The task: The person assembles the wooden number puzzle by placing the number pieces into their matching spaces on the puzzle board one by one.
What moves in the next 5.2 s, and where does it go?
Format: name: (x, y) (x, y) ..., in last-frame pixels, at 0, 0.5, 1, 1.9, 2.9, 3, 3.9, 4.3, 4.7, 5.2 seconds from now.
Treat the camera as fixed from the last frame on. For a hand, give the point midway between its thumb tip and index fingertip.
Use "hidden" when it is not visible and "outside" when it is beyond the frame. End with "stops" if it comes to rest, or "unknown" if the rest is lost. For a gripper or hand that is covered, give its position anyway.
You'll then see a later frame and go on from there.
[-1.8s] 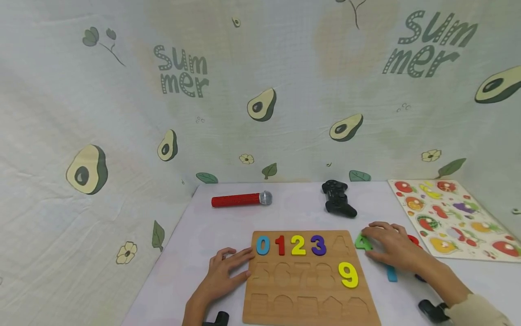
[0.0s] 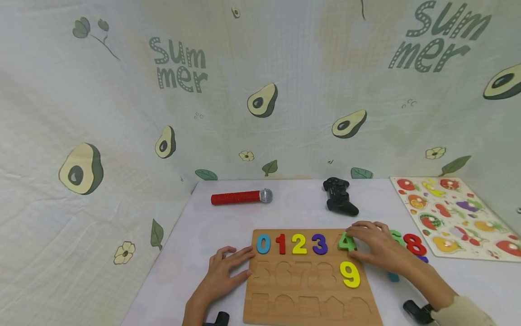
purple number 5 piece: (423, 260) (423, 260) (423, 260) (423, 260) (423, 260) (423, 260) (427, 270) (429, 272) (428, 275) (423, 274)
right hand: (350, 249) (347, 249) (345, 250) (359, 248) (400, 257) (405, 259) (426, 277) (429, 279) (430, 281) (424, 280)

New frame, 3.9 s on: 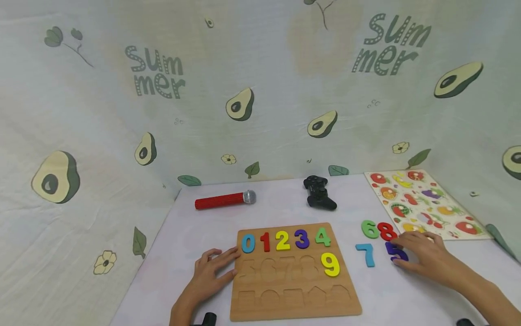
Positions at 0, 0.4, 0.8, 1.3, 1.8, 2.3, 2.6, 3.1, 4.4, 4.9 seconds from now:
purple number 5 piece: (396, 253) (398, 255) (397, 257) (393, 256) (384, 253) (373, 252) (366, 252) (357, 251) (340, 254) (333, 256)
right hand: (397, 260) (400, 262) (401, 264) (396, 263) (386, 260) (375, 259) (368, 259) (359, 258) (342, 260) (334, 262)

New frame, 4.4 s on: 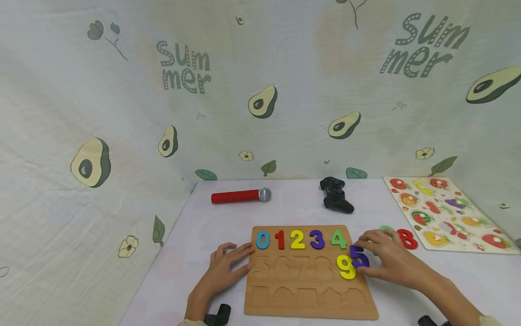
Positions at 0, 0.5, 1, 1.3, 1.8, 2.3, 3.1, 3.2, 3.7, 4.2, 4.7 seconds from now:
purple number 5 piece: (359, 257) (352, 258) (344, 260) (340, 259) (325, 258) (315, 260) (300, 262) (297, 262) (284, 264) (271, 265) (264, 266)
right hand: (359, 264) (351, 264) (344, 266) (340, 266) (324, 264) (313, 265) (296, 268) (294, 269) (280, 270) (268, 271) (260, 271)

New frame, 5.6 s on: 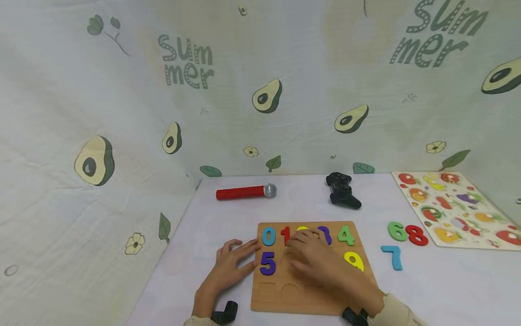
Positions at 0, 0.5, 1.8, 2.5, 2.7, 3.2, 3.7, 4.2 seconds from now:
right hand: (289, 259) (328, 254) (407, 237) (422, 240) (418, 239) (409, 237) (402, 237) (403, 236)

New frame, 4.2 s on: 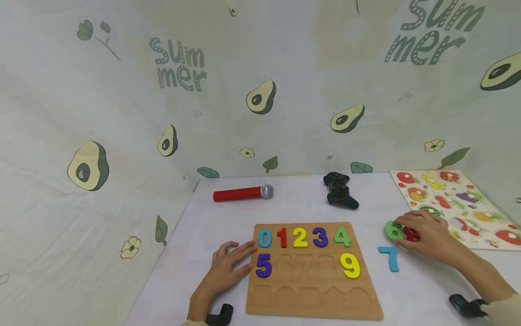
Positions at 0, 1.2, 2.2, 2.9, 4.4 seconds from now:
green number 6 piece: (395, 230) (375, 241) (354, 251) (338, 257) (299, 266)
right hand: (399, 237) (380, 247) (358, 259) (340, 265) (298, 273)

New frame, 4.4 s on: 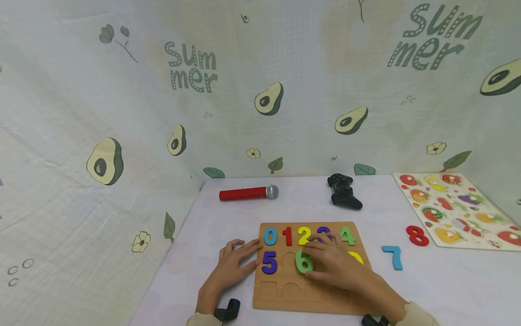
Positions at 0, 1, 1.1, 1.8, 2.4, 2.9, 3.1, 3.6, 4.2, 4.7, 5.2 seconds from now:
green number 6 piece: (304, 262) (290, 262) stops
right hand: (304, 269) (291, 270) (291, 271) (299, 267) (333, 263) (353, 261) (361, 260) (379, 259) (394, 263) stops

